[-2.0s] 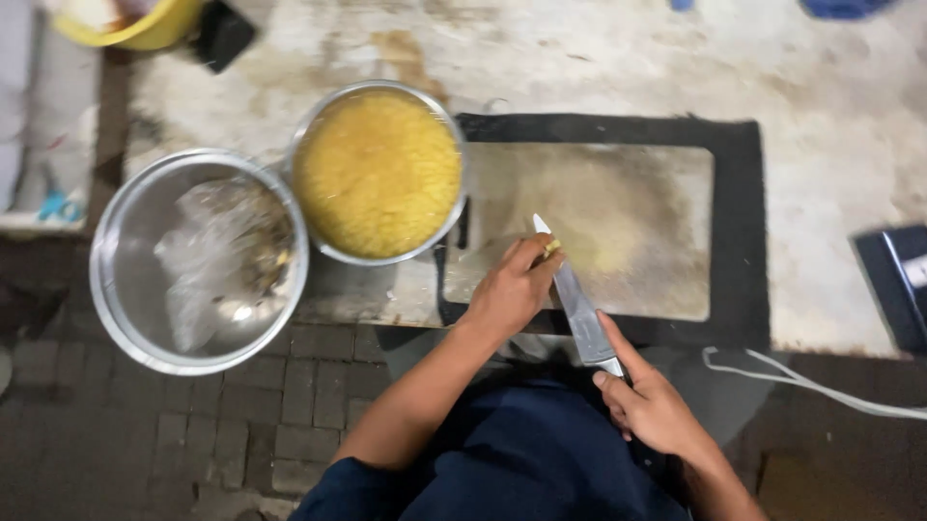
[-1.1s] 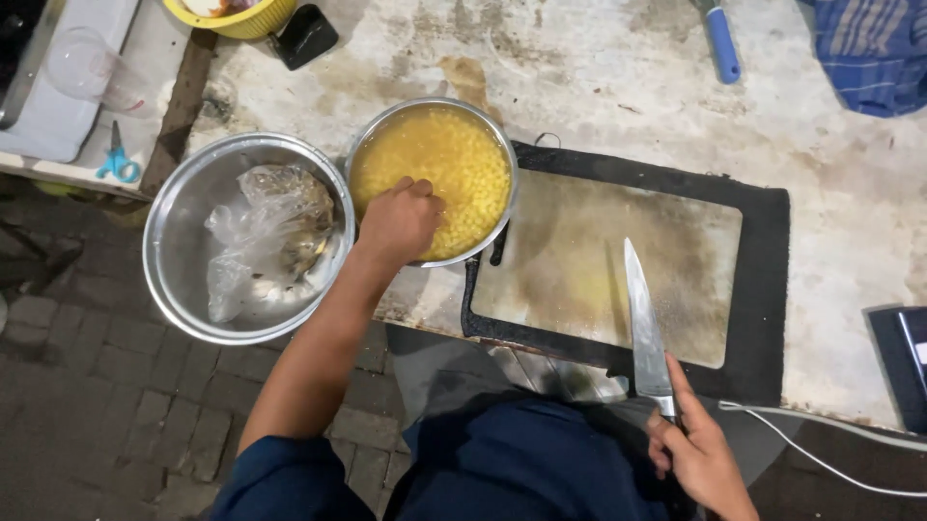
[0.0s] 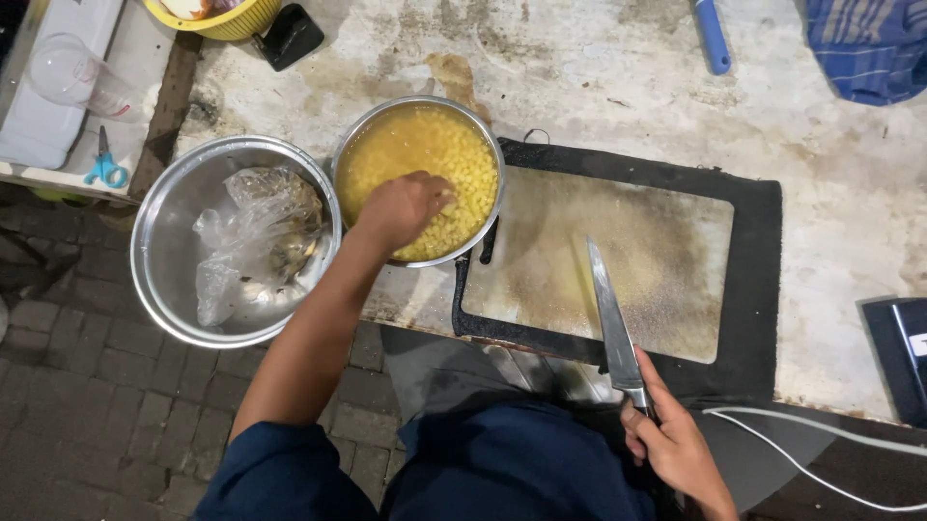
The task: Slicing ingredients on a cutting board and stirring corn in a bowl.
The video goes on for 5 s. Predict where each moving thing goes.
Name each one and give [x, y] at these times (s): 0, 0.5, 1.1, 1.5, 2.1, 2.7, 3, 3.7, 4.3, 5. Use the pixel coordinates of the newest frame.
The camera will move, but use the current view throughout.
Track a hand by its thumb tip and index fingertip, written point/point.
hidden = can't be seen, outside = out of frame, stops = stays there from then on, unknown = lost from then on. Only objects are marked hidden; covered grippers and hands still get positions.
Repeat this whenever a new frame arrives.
chef's knife with black handle: [618, 352] [617, 349] [617, 352] [614, 354] [613, 356] [648, 349] [635, 357] [665, 373] [648, 370] [627, 369]
left hand: [449, 188]/[446, 196] [442, 198]/[433, 207] [411, 206]/[427, 226] [412, 198]/[439, 191] [465, 200]/[462, 200] [601, 284]/[592, 285] [588, 278]/[588, 277] [581, 276]/[593, 273] [588, 285]/[595, 280] [591, 292]/[593, 282]
right hand: [626, 410]/[638, 346] [631, 412]/[637, 346] [627, 412]/[632, 350] [626, 413]/[630, 351] [627, 416]/[630, 352] [655, 419]/[662, 361] [650, 424]/[650, 367] [681, 425]/[682, 370] [660, 431]/[661, 371] [642, 434]/[641, 374]

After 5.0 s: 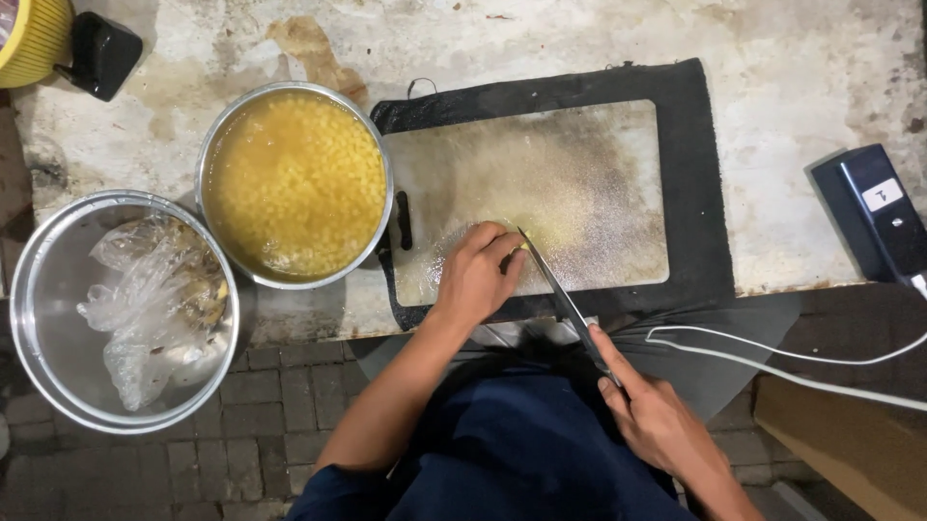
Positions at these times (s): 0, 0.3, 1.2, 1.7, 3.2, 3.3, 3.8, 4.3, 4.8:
small yellow potato piece: [521, 245] [523, 249] [510, 249] [511, 254] [512, 258] [512, 258] [508, 260] [506, 262] [527, 246]
left hand: [522, 252]/[522, 240] [518, 253]/[520, 245] [498, 251]/[506, 240] [504, 260]/[505, 255] [513, 271]/[506, 251] [515, 270]/[508, 250] [503, 268]/[500, 258] [504, 266]/[507, 260] [505, 272]/[506, 267]
right hand: [605, 385]/[593, 322] [606, 362]/[593, 307] [600, 388]/[588, 328] [589, 375]/[575, 313] [598, 384]/[585, 323] [596, 385]/[585, 324] [597, 393]/[586, 332] [594, 396]/[581, 333] [613, 390]/[604, 332]

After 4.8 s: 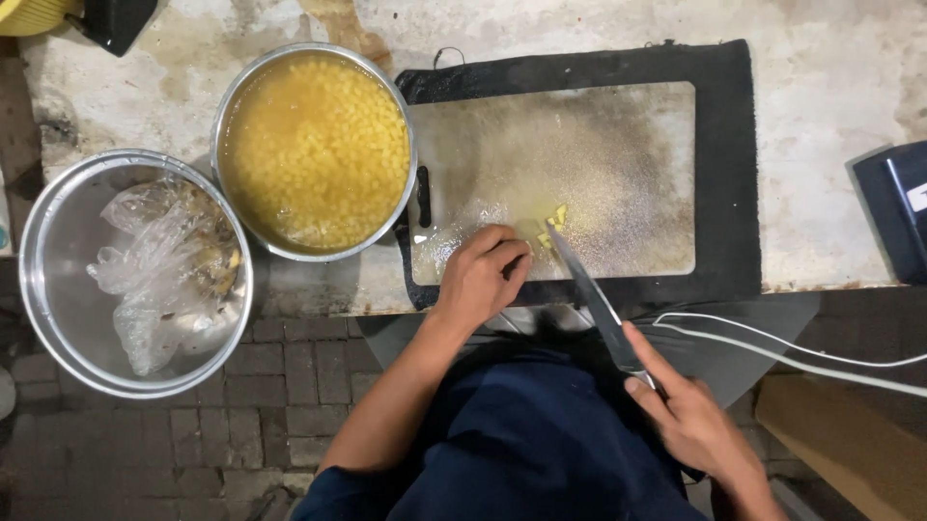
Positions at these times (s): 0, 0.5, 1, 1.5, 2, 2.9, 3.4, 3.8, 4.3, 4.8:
chef's knife with black handle: [605, 318] [607, 305] [584, 304] [572, 314] [524, 298] [583, 294] [605, 277] [594, 294] [586, 295] [588, 299]
small yellow potato piece: [550, 229] [549, 230] [543, 235] [527, 241] [449, 210] hidden hidden hidden hidden hidden
yellow potato chunk: hidden hidden hidden hidden hidden [308, 161] [531, 226] [544, 236] stops
left hand: [527, 255]/[528, 250] [541, 249]/[551, 210] [544, 245]/[552, 224] [529, 244]/[534, 232] [453, 217]/[454, 204] [301, 163]/[307, 153] [521, 227]/[525, 216] [538, 245]/[541, 230] [543, 241]/[543, 230] [535, 240]/[536, 238]
right hand: [632, 380]/[625, 321] [623, 352]/[625, 293] [604, 347]/[596, 292] [591, 361]/[586, 298] [550, 349]/[541, 274] [607, 352]/[607, 283] [620, 346]/[620, 283] [620, 362]/[609, 303] [610, 355]/[596, 297] [618, 361]/[605, 304]

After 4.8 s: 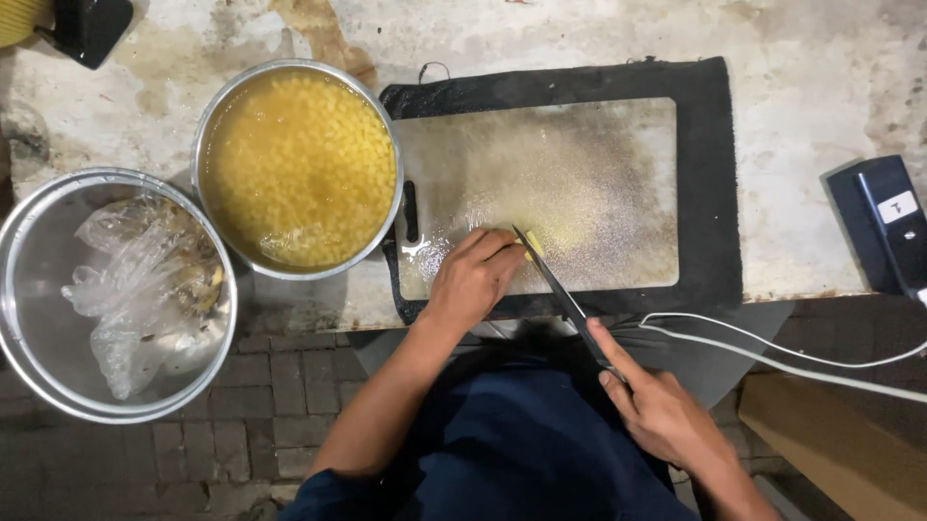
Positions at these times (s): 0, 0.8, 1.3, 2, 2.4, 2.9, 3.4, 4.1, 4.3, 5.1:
chef's knife with black handle: [575, 313] [569, 312] [614, 324] [584, 314] [577, 311] [568, 314] [569, 321] [562, 322] [557, 315] [556, 316]
yellow potato chunk: [530, 245] [529, 245] [535, 249] [522, 252] [520, 254] [521, 255] [522, 252] [523, 250] [523, 248] [515, 257]
left hand: [522, 256]/[524, 254] [517, 254]/[518, 249] [519, 256]/[530, 244] [526, 271]/[516, 239] [521, 268]/[517, 244] stops
right hand: [605, 375]/[592, 317] [602, 376]/[583, 315] [632, 385]/[629, 317] [608, 379]/[597, 319] [606, 375]/[592, 310] [597, 371]/[582, 308] [598, 380]/[584, 319] [588, 378]/[575, 319] [582, 357]/[563, 305] [574, 362]/[566, 303]

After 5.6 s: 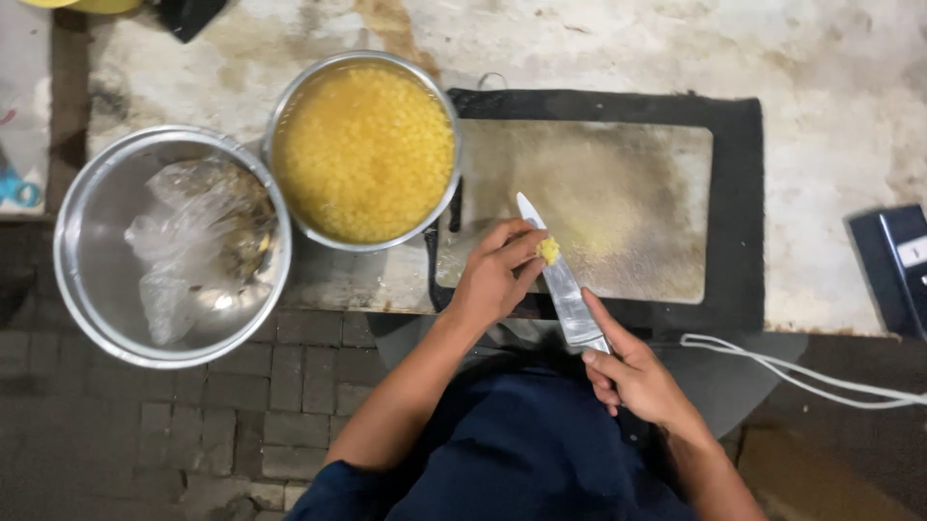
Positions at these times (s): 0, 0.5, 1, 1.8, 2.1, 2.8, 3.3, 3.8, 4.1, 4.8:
chef's knife with black handle: [571, 308] [452, 229] [565, 266] [611, 263] [605, 267] [596, 272] [593, 278] [589, 280] [594, 281] [605, 268]
yellow potato chunk: [547, 250] [399, 169] hidden hidden hidden hidden hidden hidden hidden hidden
left hand: [543, 257]/[547, 228] [387, 184]/[391, 154] [362, 143]/[308, 115] [386, 132]/[336, 102] [395, 139]/[359, 99] [400, 190]/[375, 135] [369, 133]/[354, 120] [402, 159]/[397, 164] [388, 154]/[382, 157] [369, 163]/[367, 111]
right hand: [588, 356]/[582, 295] [499, 276]/[465, 206] [589, 346]/[592, 256] [625, 338]/[639, 261] [620, 337]/[631, 262] [613, 339]/[620, 267] [612, 342]/[619, 272] [607, 344]/[614, 275] [611, 345]/[617, 275] [617, 335]/[633, 266]

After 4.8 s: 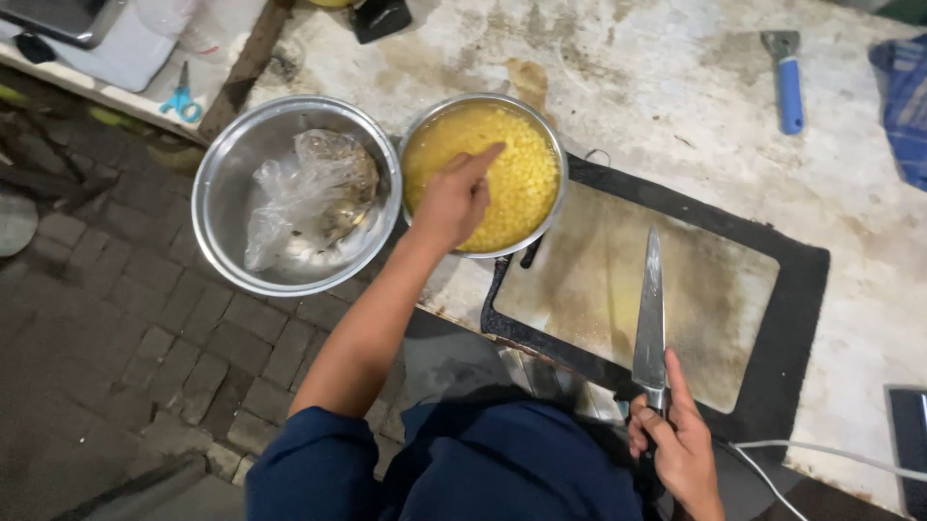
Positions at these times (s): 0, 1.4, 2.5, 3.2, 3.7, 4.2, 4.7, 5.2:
chef's knife with black handle: [649, 346] [647, 380] [635, 367] [658, 388] [671, 376] [649, 370] stops
left hand: [481, 184]/[499, 143] [615, 317]/[622, 320] [619, 320]/[623, 317] [615, 326]/[621, 319] [621, 326]/[637, 315] [621, 341]/[621, 323] stops
right hand: [643, 410]/[675, 353] [652, 445]/[659, 388] [640, 419]/[645, 365] [662, 446]/[672, 393] [667, 434]/[683, 374] [648, 435]/[660, 375] [651, 436]/[654, 378] [662, 441]/[663, 379]

